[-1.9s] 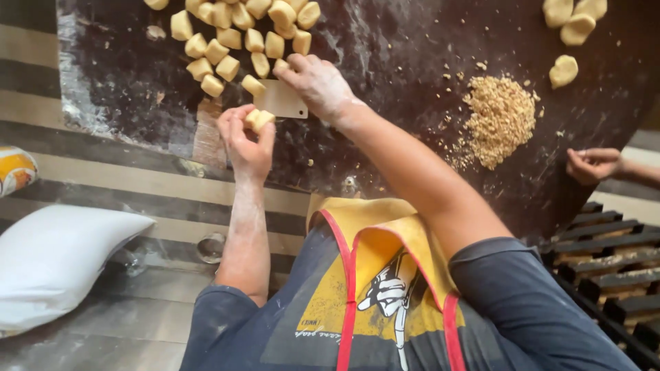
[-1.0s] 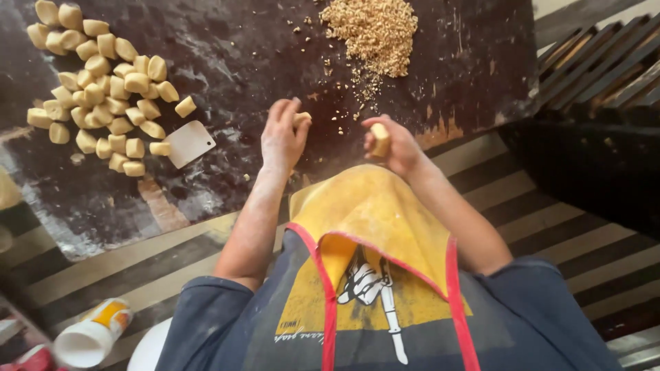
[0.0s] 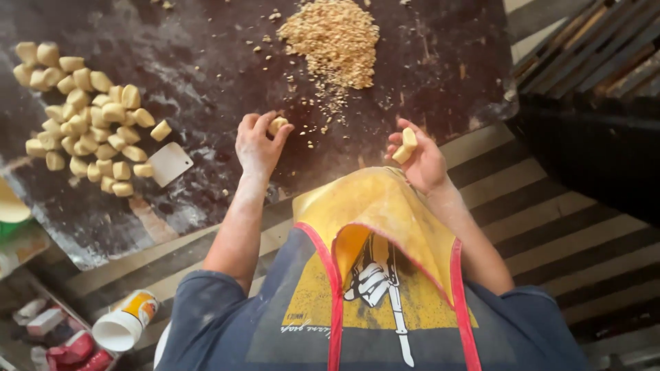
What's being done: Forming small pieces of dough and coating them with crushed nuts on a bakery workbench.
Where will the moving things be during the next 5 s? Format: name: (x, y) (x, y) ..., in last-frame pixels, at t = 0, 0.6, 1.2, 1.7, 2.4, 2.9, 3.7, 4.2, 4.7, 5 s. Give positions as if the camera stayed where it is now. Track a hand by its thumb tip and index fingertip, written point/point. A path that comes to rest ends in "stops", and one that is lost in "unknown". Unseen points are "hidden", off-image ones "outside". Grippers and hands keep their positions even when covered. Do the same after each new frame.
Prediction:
small dough piece: (277, 126) (294, 120) (317, 117) hidden hidden hidden hidden hidden hidden hidden
small dough piece: (402, 154) (402, 159) (404, 164) (373, 137) (325, 95) (317, 70) (303, 26) hidden hidden hidden
small dough piece: (409, 138) (399, 142) (400, 150) (400, 148) (401, 145) (393, 140) (392, 134) (348, 83) (283, 124) (275, 122)
left hand: (288, 124)/(275, 112) (293, 74)/(265, 50) (323, 106)/(314, 104) (380, 156)/(385, 134) (335, 103)/(323, 87) (296, 87)/(265, 64) (298, 42)/(287, 32) (352, 87)/(349, 76) (293, 125)/(276, 110) (294, 83)/(261, 56)
right hand: (419, 132)/(402, 122) (408, 142)/(397, 129) (405, 151)/(396, 139) (376, 143)/(374, 125) (400, 143)/(400, 130) (394, 140)/(393, 126) (395, 132)/(391, 120) (390, 133)/(395, 111) (408, 121)/(408, 110) (412, 119)/(410, 109)

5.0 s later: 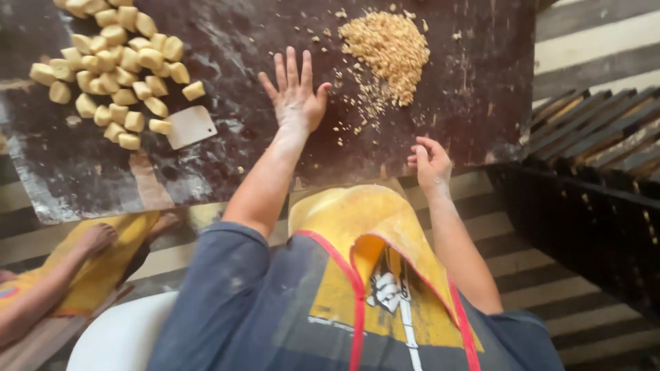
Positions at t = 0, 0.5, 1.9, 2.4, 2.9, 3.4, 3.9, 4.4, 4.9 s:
small dough piece: hidden hidden (205, 126) (209, 117) (258, 92) (315, 61) (321, 68) (249, 114) (264, 109)
small dough piece: hidden hidden hidden hidden (198, 57) (395, 145) (394, 157) (375, 140) (382, 140)
small dough piece: hidden hidden hidden hidden hidden (387, 160) (391, 173) (367, 154) (374, 155)
small dough piece: hidden hidden hidden hidden hidden (391, 175) (391, 183) (372, 166) (376, 169)
small dough piece: hidden hidden hidden hidden hidden (375, 171) (376, 176) (355, 161) (361, 162)
left hand: (327, 86)/(304, 53) (239, 97)/(237, 94) (211, 127)/(196, 115) (217, 118)/(203, 109) (220, 118)/(210, 109) (319, 73)/(313, 50) (329, 75)/(323, 53) (253, 92)/(232, 72) (266, 68)/(238, 41)
right hand: (418, 148)/(417, 139) (315, 113)/(310, 93) (165, 78)/(147, 73) (169, 93)/(154, 70) (211, 71)/(214, 63) (407, 152)/(389, 136) (408, 160)/(387, 151) (388, 144)/(369, 131) (394, 144)/(375, 134)

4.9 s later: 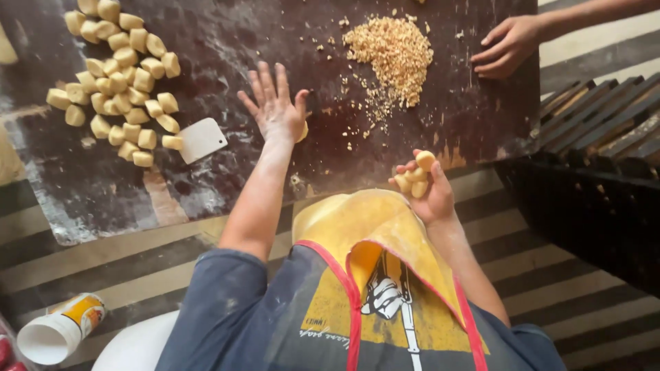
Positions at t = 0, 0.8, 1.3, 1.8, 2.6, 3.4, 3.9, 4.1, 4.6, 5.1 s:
small dough piece: (301, 131) (409, 86) hidden hidden hidden hidden hidden hidden hidden hidden
small dough piece: (425, 160) (417, 158) (384, 140) (363, 121) (368, 155) (343, 153) (338, 139) (349, 147) hidden hidden
small dough piece: (417, 175) (412, 176) (405, 178) (420, 177) (427, 176) (421, 170) (424, 172) (422, 184) (417, 174) (402, 121)
small dough piece: (420, 189) (418, 189) (413, 192) (426, 194) (434, 197) (428, 190) (430, 194) (428, 204) (430, 197) (432, 190)
small dough piece: (403, 182) (404, 186) (399, 192) (413, 193) (423, 194) (417, 187) (420, 190) (418, 201) hidden hidden
left hand: (303, 91)/(275, 66) (404, 98)/(402, 107) (389, 149)/(386, 123) (369, 125)/(366, 104) (366, 156)/(367, 141) (359, 115)/(341, 86) (339, 142)/(330, 128) (352, 146)/(343, 137) (426, 176)/(440, 149) (401, 130)/(407, 113)
right hand: (438, 164)/(417, 154) (426, 158)/(410, 155) (421, 162)/(401, 156) (424, 178)/(423, 168) (433, 180)/(432, 166) (431, 170)/(425, 159) (435, 173)/(429, 162) (433, 182)/(427, 172) (416, 172)/(413, 156) (439, 186)/(440, 174)

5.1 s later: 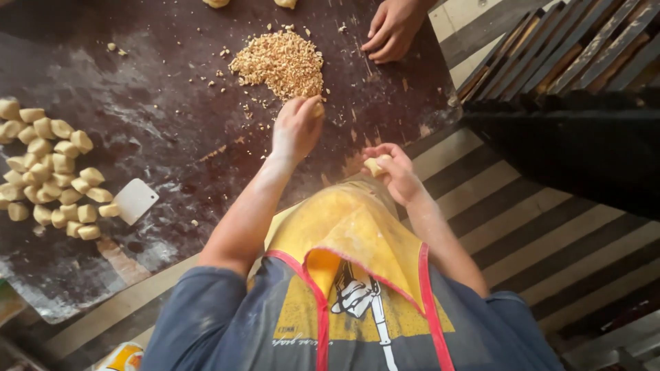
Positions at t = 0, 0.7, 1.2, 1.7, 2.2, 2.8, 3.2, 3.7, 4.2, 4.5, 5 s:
small dough piece: (318, 108) (283, 130) (263, 143) (260, 144) hidden hidden hidden hidden hidden hidden hidden
small dough piece: (375, 166) (364, 157) (370, 156) (378, 152) (359, 146) (297, 124) (256, 141) (259, 143) (262, 144) (312, 58) hidden
small dough piece: hidden (364, 174) (370, 175) (374, 170) (373, 160) (372, 148) (363, 145) (359, 140) (349, 154) (353, 150) (290, 151)
left hand: (320, 118)/(316, 100) (277, 106)/(247, 84) (242, 111)/(235, 101) (264, 142)/(252, 136) (345, 148)/(344, 114) (301, 129)/(295, 117) (257, 123)/(239, 112) (253, 100)/(232, 80) (265, 146)/(253, 144) (309, 93)/(302, 72) (296, 156)/(288, 140)
right hand: (381, 160)/(379, 147) (367, 154)/(358, 146) (372, 156)/(368, 149) (378, 152)/(376, 142) (357, 145)/(355, 134) (377, 135)/(372, 128) (365, 145)/(365, 134) (365, 151)/(358, 127) (355, 154)/(345, 147) (355, 145)/(350, 140) (320, 136)/(326, 95)

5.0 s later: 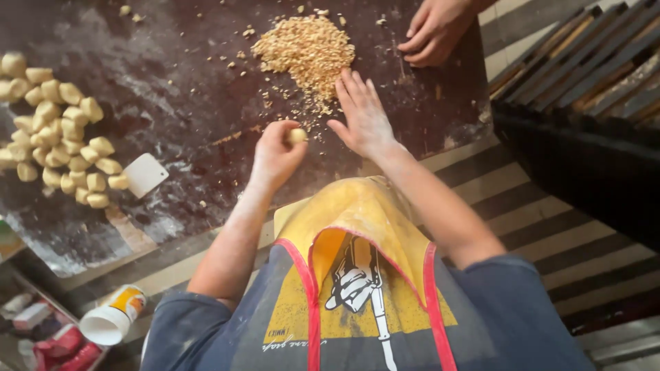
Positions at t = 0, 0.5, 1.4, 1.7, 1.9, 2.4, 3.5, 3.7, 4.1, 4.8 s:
small dough piece: (297, 136) (275, 146) (268, 137) (267, 135) (268, 134) (271, 131) hidden hidden hidden hidden
small dough piece: hidden hidden hidden hidden hidden hidden hidden (169, 239) (165, 243) (227, 205)
small dough piece: hidden hidden hidden hidden hidden hidden hidden hidden (113, 217) (146, 181)
pile of crushed nuts: (307, 55) (316, 49) (287, 117) stops
left hand: (303, 142)/(296, 125) (281, 150)/(272, 135) (271, 110)/(243, 87) (268, 95)/(238, 71) (263, 93)/(231, 72) (271, 125)/(260, 125) (181, 218)/(136, 222) (183, 235)/(156, 237) (170, 237)/(159, 236) (236, 202)/(229, 195)
right hand: (329, 123)/(340, 80) (326, 144)/(328, 108) (367, 128)/(373, 106) (364, 131)/(366, 109) (363, 131)/(364, 110) (366, 126)/(367, 106) (186, 223)/(140, 214) (171, 222)/(125, 212) (174, 207)/(158, 208) (277, 172)/(265, 163)

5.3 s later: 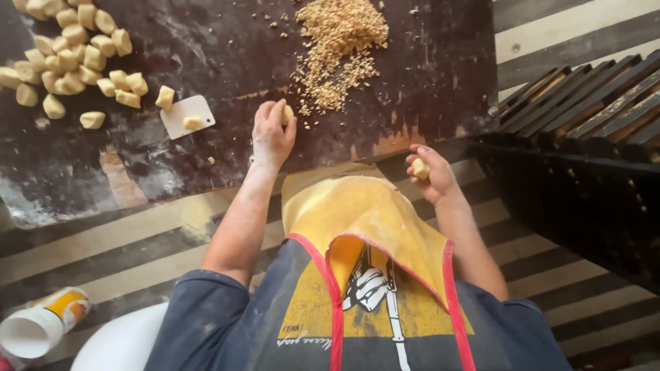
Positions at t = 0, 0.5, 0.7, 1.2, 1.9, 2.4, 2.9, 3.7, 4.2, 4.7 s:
small dough piece: (287, 113) (278, 125) (276, 124) (302, 104) (344, 70) hidden hidden hidden hidden hidden
small dough piece: (418, 165) (409, 159) (407, 162) (403, 165) (396, 157) (347, 119) (316, 89) (294, 108) (279, 120) (352, 63)
small dough piece: (423, 172) (416, 165) (415, 169) (412, 169) (398, 144) (386, 125) (421, 101) (432, 102) (417, 135) (403, 141)
left hand: (294, 120)/(283, 100) (284, 124)/(269, 106) (269, 90)/(246, 70) (259, 86)/(233, 70) (340, 87)/(345, 74) (350, 127)/(348, 110) (319, 95)/(310, 73) (286, 80)/(258, 51) (269, 96)/(262, 85) (343, 81)/(351, 68)
right hand: (418, 152)/(412, 147) (416, 151)/(410, 149) (413, 155)/(410, 149) (407, 154)/(406, 149) (399, 155)/(398, 144) (384, 124)/(381, 108) (417, 94)/(419, 85) (422, 96)/(426, 90) (420, 138)/(425, 120) (409, 138)/(407, 123)

